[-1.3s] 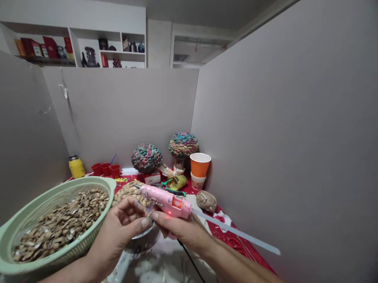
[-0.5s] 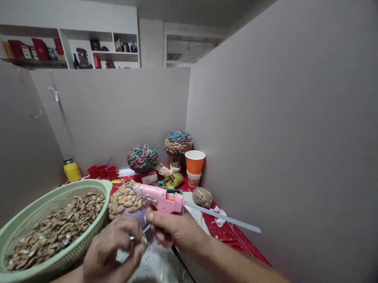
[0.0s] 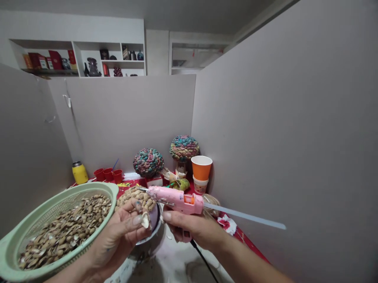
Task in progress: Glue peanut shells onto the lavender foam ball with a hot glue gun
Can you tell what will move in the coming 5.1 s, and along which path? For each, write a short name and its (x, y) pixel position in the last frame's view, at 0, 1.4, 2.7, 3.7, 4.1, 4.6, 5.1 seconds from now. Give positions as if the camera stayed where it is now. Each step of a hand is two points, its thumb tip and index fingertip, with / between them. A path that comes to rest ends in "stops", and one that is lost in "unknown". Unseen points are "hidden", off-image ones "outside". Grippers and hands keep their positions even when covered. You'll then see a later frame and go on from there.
pink hot glue gun: (177, 201) (173, 213) (178, 249) (171, 258) stops
peanut shell half: (145, 220) (153, 225) (138, 233) stops
left hand: (146, 216)/(145, 202) (153, 224)/(151, 217) (136, 231)/(132, 231) (138, 233)/(133, 228) (139, 231)/(132, 227) stops
right hand: (162, 213)/(175, 232) (155, 217)/(162, 224) (166, 258)/(174, 259) (166, 254)/(175, 268) (170, 251)/(178, 271) (170, 250)/(176, 268) (162, 257)/(173, 266)

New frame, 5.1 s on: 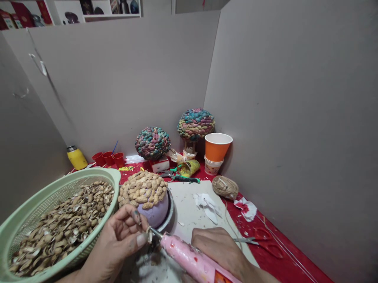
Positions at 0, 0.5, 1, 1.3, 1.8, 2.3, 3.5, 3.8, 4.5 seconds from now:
pink hot glue gun: (195, 262) (196, 263) (195, 264) (195, 265) (194, 265) (194, 268) stops
peanut shell half: (149, 234) (148, 232) (147, 231) (147, 230) (146, 228) (146, 227) (150, 232) (150, 230) (147, 226)
right hand: (182, 266)/(196, 272) (181, 261)/(203, 272) (183, 267)/(206, 276) (193, 264)/(208, 276) (187, 268)/(204, 274) (175, 271)/(200, 273) (178, 272)/(200, 275) (183, 272)/(203, 278) (184, 266)/(205, 277)

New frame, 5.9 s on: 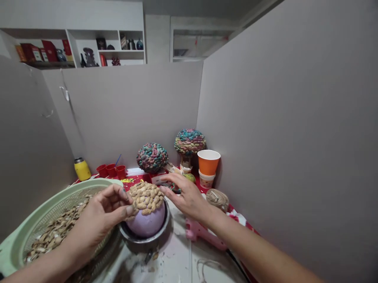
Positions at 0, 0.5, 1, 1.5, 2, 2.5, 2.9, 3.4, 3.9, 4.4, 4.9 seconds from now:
peanut shell half: (134, 208) (146, 198) (148, 199) (149, 200) (145, 199) (149, 200) (149, 201) (149, 200) (147, 199) (143, 198) (140, 196)
left hand: (137, 206)/(128, 202) (153, 202)/(144, 197) (144, 202)/(147, 203) (144, 202)/(151, 206) (142, 202)/(144, 204) (146, 204)/(147, 209) (145, 204)/(148, 209) (146, 205)/(151, 207) (144, 201)/(146, 202) (141, 200)/(141, 200) (143, 196)/(140, 195)
right hand: (161, 186)/(159, 182) (150, 185)/(142, 183) (150, 186)/(142, 184) (149, 186)/(143, 184) (150, 186)/(144, 185) (150, 187)/(144, 185) (150, 187)/(144, 185) (151, 188)/(144, 185) (151, 187)/(144, 185) (148, 200)/(142, 184) (150, 192)/(144, 184)

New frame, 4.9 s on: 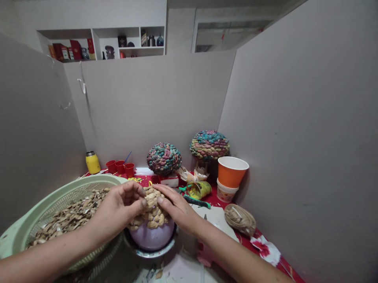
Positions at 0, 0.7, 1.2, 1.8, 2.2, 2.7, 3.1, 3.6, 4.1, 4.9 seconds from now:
peanut shell half: (146, 202) (152, 208) (152, 207) (149, 207) (148, 206) (147, 208) (149, 209) (150, 209) (149, 209) (145, 209)
left hand: (149, 203)/(146, 200) (152, 210)/(153, 214) (151, 208)/(150, 215) (148, 206)/(150, 182) (146, 207)/(153, 186) (147, 206)/(153, 187) (152, 210)/(154, 187) (151, 210)/(154, 186) (150, 209)/(154, 185) (145, 190)/(140, 177)
right hand: (157, 198)/(151, 187) (159, 197)/(151, 187) (156, 211)/(151, 186) (155, 210)/(151, 187) (156, 211)/(152, 186) (155, 213)/(151, 187) (158, 211)/(153, 187) (159, 213)/(153, 186) (157, 213)/(151, 186) (156, 202)/(151, 187)

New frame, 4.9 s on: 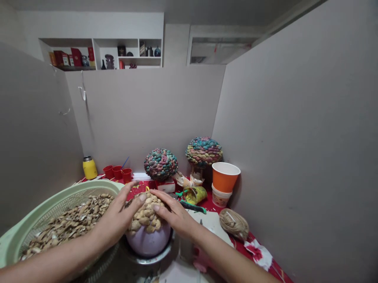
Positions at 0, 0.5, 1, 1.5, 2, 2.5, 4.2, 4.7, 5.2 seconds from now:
pink hot glue gun: (201, 260) (201, 260) (201, 260) (201, 250) (200, 249) (236, 248) outside outside outside
crumpled white tissue: hidden hidden (222, 258) (213, 253) (206, 249) (199, 245) (180, 280) (191, 281) (186, 275)
right hand: (153, 207)/(149, 192) (175, 214)/(166, 199) outside (210, 265)/(207, 252) (210, 263)/(200, 240) (219, 252)/(223, 256) outside unknown

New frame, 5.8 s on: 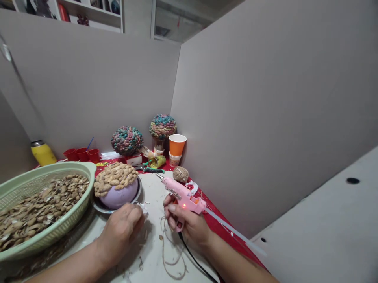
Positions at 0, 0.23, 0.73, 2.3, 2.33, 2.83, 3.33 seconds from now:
pink hot glue gun: (185, 197) (184, 194) (189, 188) (212, 152) (210, 151) (195, 143) (195, 141)
crumpled white tissue: (142, 208) (144, 211) (147, 219) (193, 200) (192, 198) (189, 192) (187, 194)
left hand: (139, 217)/(142, 223) (139, 216)/(144, 217) (134, 231)/(148, 226) (199, 199)/(195, 191) (199, 199)/(195, 191) (193, 192)/(191, 186) (191, 181)/(190, 178)
right hand: (169, 206)/(164, 205) (173, 204)/(167, 203) (177, 198)/(173, 196) (190, 160)/(186, 156) (189, 160)/(186, 155) (176, 154)/(170, 149) (177, 151)/(172, 148)

